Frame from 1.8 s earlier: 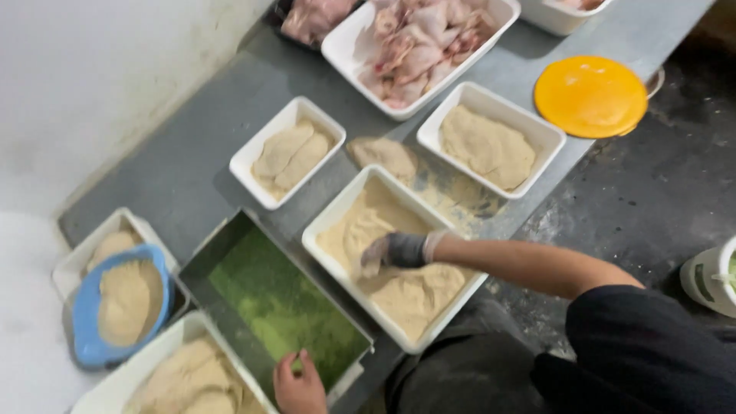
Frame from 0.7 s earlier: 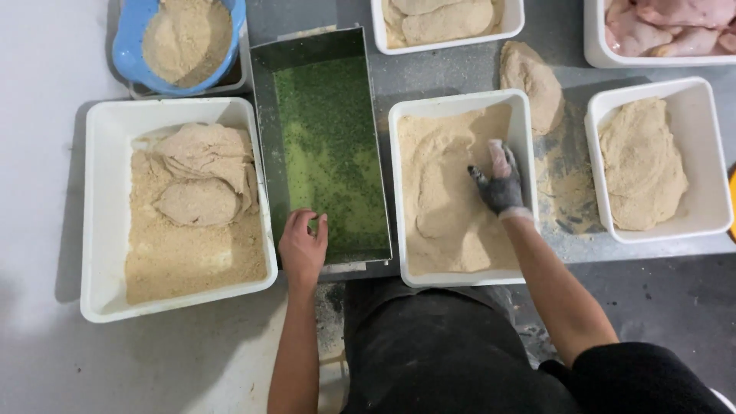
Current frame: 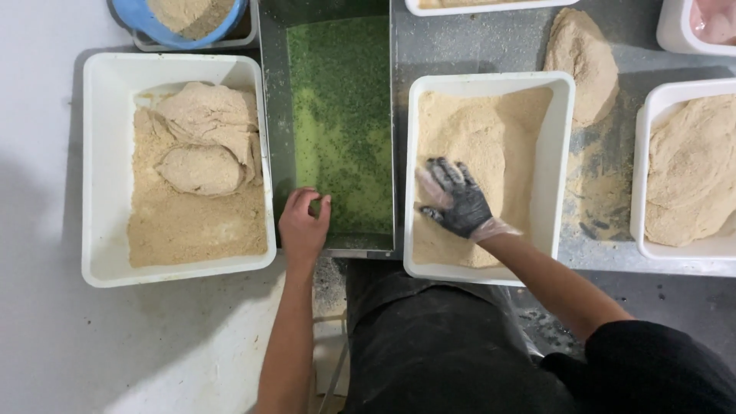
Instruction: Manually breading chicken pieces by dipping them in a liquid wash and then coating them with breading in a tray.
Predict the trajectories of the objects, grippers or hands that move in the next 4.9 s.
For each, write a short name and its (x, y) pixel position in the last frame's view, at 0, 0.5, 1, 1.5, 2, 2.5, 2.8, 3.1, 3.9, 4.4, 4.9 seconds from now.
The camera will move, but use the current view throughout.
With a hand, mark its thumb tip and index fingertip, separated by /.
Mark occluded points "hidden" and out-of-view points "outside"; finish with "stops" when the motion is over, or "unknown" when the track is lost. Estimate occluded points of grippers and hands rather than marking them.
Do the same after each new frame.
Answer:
breaded chicken cutlet: (471, 173) (473, 173) (470, 169) (486, 184) (504, 188) (504, 188) (492, 176) (489, 171) (476, 171) (476, 184) (491, 169)
right hand: (421, 208)/(418, 171) (415, 215)/(414, 180) (425, 193)/(428, 154) (450, 161)/(461, 126) (422, 139)/(445, 107) (420, 233)/(419, 191) (415, 204)/(422, 166) (414, 213)/(417, 177) (455, 149)/(463, 115) (461, 163)/(475, 142) (498, 215)/(489, 199)

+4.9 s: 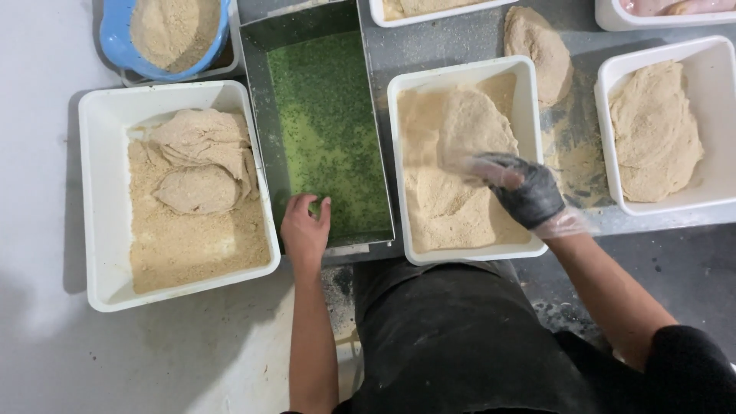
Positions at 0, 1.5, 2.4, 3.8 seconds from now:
breaded chicken cutlet: (471, 144) (461, 163) stops
left hand: (325, 197)/(316, 201) (326, 201)/(319, 203) (330, 200)/(321, 202) (340, 207)/(330, 202)
right hand: (486, 189)/(476, 177) (428, 162)/(428, 124) (466, 165)/(505, 132) (494, 208)/(496, 192)

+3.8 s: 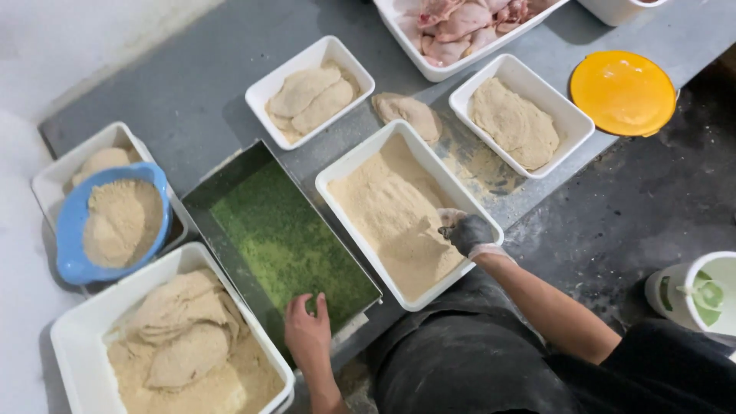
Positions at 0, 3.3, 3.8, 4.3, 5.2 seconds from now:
left hand: (321, 295)/(312, 297) outside/(314, 389) (375, 358)/(373, 327) (451, 309)/(441, 285) (491, 146)/(478, 148)
right hand: (444, 228)/(438, 216) (434, 228)/(437, 233) (434, 229)/(438, 234) (427, 246)/(424, 244) (606, 248)/(598, 246)

